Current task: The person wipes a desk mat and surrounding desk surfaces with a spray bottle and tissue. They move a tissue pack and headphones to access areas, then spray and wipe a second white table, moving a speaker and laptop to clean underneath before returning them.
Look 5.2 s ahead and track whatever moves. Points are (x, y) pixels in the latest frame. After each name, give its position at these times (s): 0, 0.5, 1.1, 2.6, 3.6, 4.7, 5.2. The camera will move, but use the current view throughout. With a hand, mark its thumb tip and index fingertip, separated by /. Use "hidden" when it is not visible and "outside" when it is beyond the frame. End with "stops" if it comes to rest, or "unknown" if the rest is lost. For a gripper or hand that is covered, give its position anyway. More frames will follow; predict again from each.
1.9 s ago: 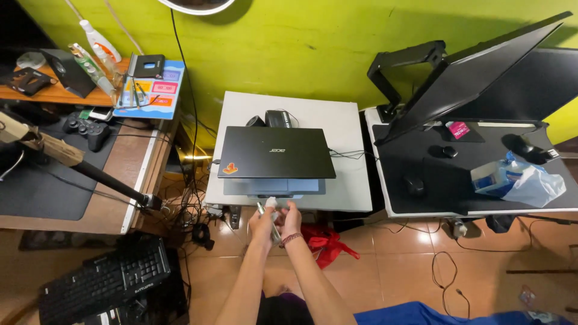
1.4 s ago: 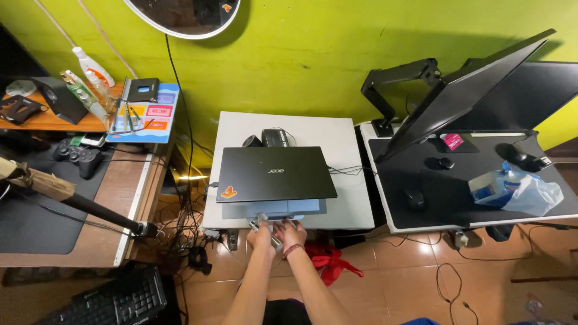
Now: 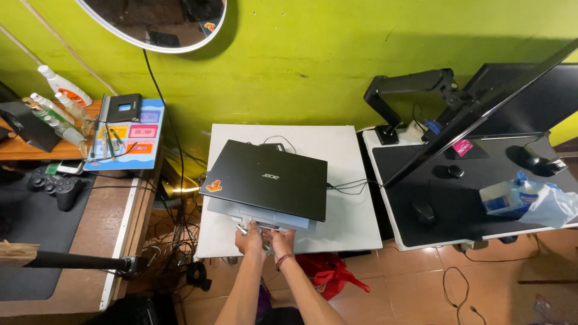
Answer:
small clear spray bottle: (250, 236) (251, 223) (254, 202) (283, 246) (268, 270) hidden hidden
crumpled white tissue: hidden hidden hidden (298, 230) (307, 245) (313, 249) (321, 257)
black Acer laptop: (266, 183) (267, 171) (270, 153) (278, 134) stops
silver laptop stand: (265, 226) (265, 214) (266, 192) (275, 172) stops
left hand: (256, 221)/(251, 226) (257, 209)/(250, 213) (259, 191)/(255, 195) (296, 237)/(294, 232) (265, 235)/(278, 265) (275, 235)/(282, 261) (267, 243)/(270, 271)
right hand: (267, 227)/(272, 225) (269, 217)/(275, 217) (274, 198)/(282, 194) (298, 227)/(297, 225) (308, 239)/(311, 236) (315, 243)/(319, 240) (323, 249)/(326, 245)

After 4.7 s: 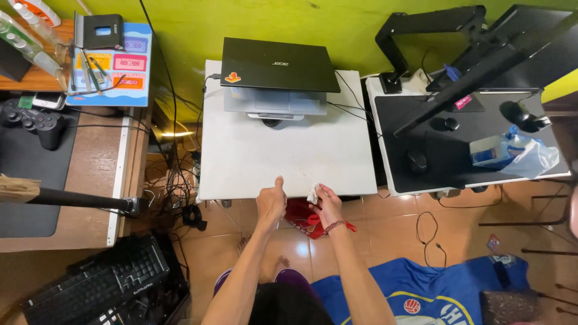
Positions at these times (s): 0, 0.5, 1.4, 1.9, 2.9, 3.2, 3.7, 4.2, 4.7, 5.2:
small clear spray bottle: hidden hidden (271, 196) (269, 187) (262, 192) (263, 195) (264, 195) (266, 195) (255, 200) (245, 203)
crumpled white tissue: (313, 194) (321, 201) (316, 177) (278, 172) (278, 178) (295, 171) (309, 172) (280, 177) (268, 174) (257, 171)
left hand: (280, 179)/(287, 204) (274, 187)/(277, 212) (267, 182)/(277, 202) (269, 175)/(275, 182) (260, 182)/(268, 187) (262, 183)/(269, 190) (265, 186)/(269, 185) (268, 191)/(268, 178) (249, 196)/(244, 180) (245, 201)/(237, 189)
right hand: (316, 189)/(319, 185) (323, 194)/(326, 190) (316, 180)/(316, 171) (282, 182)/(274, 176) (282, 182)/(276, 181) (301, 178)/(295, 173) (315, 180)/(309, 175) (285, 179)/(279, 180) (261, 184)/(253, 183) (265, 174)/(255, 173)

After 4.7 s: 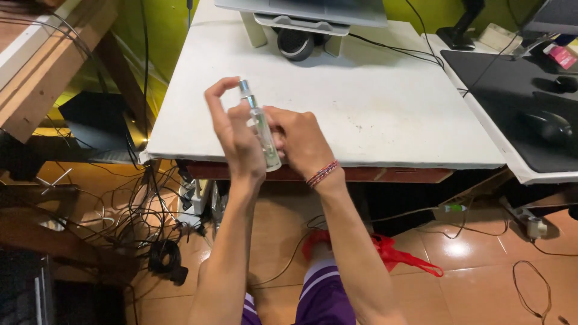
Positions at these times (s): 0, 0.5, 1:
small clear spray bottle: (260, 129) (236, 131) (189, 137)
crumpled white tissue: (289, 114) (267, 109) (222, 128)
left hand: (246, 100)/(238, 78) (235, 120)/(218, 88) (191, 130)/(179, 104)
right hand: (274, 131)/(258, 129) (282, 117)/(262, 115) (239, 130)/(220, 130)

